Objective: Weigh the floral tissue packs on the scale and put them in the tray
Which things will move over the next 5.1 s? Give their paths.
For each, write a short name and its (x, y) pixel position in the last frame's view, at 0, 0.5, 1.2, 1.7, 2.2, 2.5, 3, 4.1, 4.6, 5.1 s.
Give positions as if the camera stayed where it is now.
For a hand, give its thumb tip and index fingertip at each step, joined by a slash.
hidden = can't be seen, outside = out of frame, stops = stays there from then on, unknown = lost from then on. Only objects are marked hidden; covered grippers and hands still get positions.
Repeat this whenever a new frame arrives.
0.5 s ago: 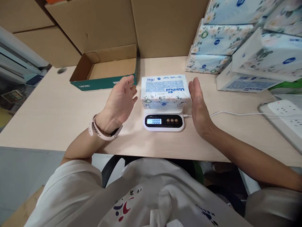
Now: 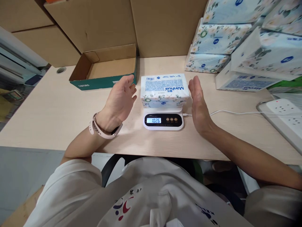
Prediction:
floral tissue pack: (165, 91) (164, 91) (230, 96) (233, 101) stops
floral tissue pack: (285, 16) (285, 16) (285, 16) (285, 16) (200, 56) (165, 89) stops
right hand: (198, 93)/(192, 75) (186, 96)/(182, 80) (252, 94)/(245, 89) outside (218, 81)/(224, 49) (176, 101)/(184, 78) (184, 114)/(200, 83) (186, 113)/(200, 80) (191, 114)/(203, 81) (190, 105)/(198, 81)

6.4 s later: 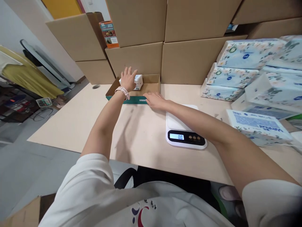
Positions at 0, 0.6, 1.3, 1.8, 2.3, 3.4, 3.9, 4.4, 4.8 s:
floral tissue pack: (257, 128) (257, 128) (257, 128) (252, 127) (225, 102) (189, 110) stops
floral tissue pack: (134, 82) (125, 82) (121, 83) stops
left hand: (142, 84)/(136, 71) (140, 86)/(137, 78) (149, 76)/(140, 75) (242, 135)/(224, 126) (220, 104)/(217, 99) (156, 105)/(161, 100) (158, 107)/(164, 100) (160, 107)/(167, 102) (163, 109)/(169, 103)
right hand: (147, 99)/(144, 99) (147, 102)/(143, 98) (152, 106)/(144, 93) (290, 128)/(274, 111) (267, 107)/(236, 102) (238, 122)/(235, 101) (236, 125)/(229, 104) (230, 125)/(219, 108) (231, 124)/(217, 108)

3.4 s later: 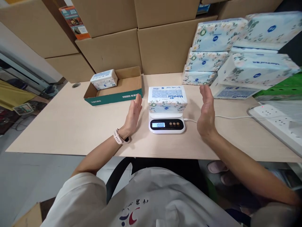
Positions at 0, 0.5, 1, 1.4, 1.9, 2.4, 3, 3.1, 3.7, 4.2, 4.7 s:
floral tissue pack: (167, 100) (167, 100) (167, 100) (167, 100) (167, 100) (167, 100) (167, 100) (167, 100) (167, 99) (151, 69) (127, 80)
left hand: (132, 97)/(141, 92) (134, 99)/(143, 92) (136, 99)/(146, 93) (138, 101)/(148, 95) (140, 101)/(147, 99) (138, 101)/(144, 103) (140, 101)/(145, 102) (140, 101)/(145, 102) (148, 107)/(151, 99) (142, 86)/(125, 57) (124, 89)/(124, 77)
right hand: (206, 104)/(204, 85) (205, 106)/(200, 88) (200, 108)/(191, 93) (200, 107)/(190, 93) (206, 103)/(192, 94) (207, 101)/(192, 97) (208, 100)/(191, 97) (208, 100)/(191, 97) (191, 103)/(186, 95) (159, 82)/(165, 63) (135, 87)/(136, 90)

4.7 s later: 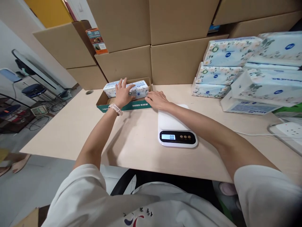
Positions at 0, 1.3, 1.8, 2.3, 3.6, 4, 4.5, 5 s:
floral tissue pack: (269, 87) (269, 87) (243, 76) (180, 109) stops
right hand: (146, 97)/(145, 100) outside (274, 96)/(245, 78) (201, 115)/(189, 104) (217, 120)/(211, 104) (217, 121)/(210, 104) (219, 119)/(210, 104) (220, 119)/(210, 103)

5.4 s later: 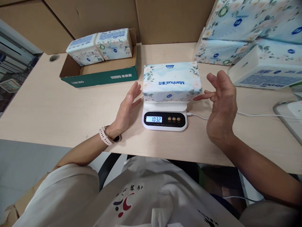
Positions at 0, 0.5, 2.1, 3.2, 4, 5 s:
floral tissue pack: (267, 67) (267, 67) (267, 67) (246, 68) (166, 87) (168, 86)
left hand: (127, 93)/(139, 80) (126, 92)/(137, 78) (76, 51)/(64, 47) (256, 45)/(244, 57) (148, 100)/(140, 85) (131, 98)/(133, 91)
right hand: (227, 99)/(215, 73) (230, 98)/(217, 72) (108, 82)/(109, 72) outside/(294, 69) (194, 91)/(193, 76) (248, 86)/(220, 74)

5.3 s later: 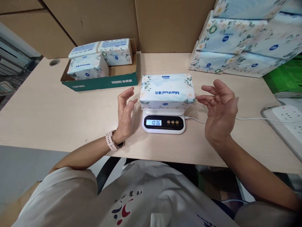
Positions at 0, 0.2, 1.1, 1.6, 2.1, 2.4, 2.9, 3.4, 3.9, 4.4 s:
floral tissue pack: (168, 91) (168, 91) (168, 91) (168, 91) (168, 91) (168, 91) (168, 91) (166, 92) (108, 36) (115, 64)
left hand: (131, 103)/(132, 90) (131, 103)/(132, 89) (130, 103)/(133, 88) (130, 102)/(133, 88) (130, 102)/(133, 87) (130, 100)/(132, 87) (130, 96)/(135, 85) (142, 103)/(152, 82) (103, 58)/(86, 25) (107, 71)/(106, 60)
right hand: (239, 95)/(212, 82) (237, 97)/(211, 83) (231, 99)/(211, 84) (221, 101)/(211, 84) (219, 103)/(215, 82) (215, 100)/(213, 81) (213, 102)/(214, 80) (180, 102)/(184, 85) (117, 46)/(127, 13) (123, 68)/(129, 72)

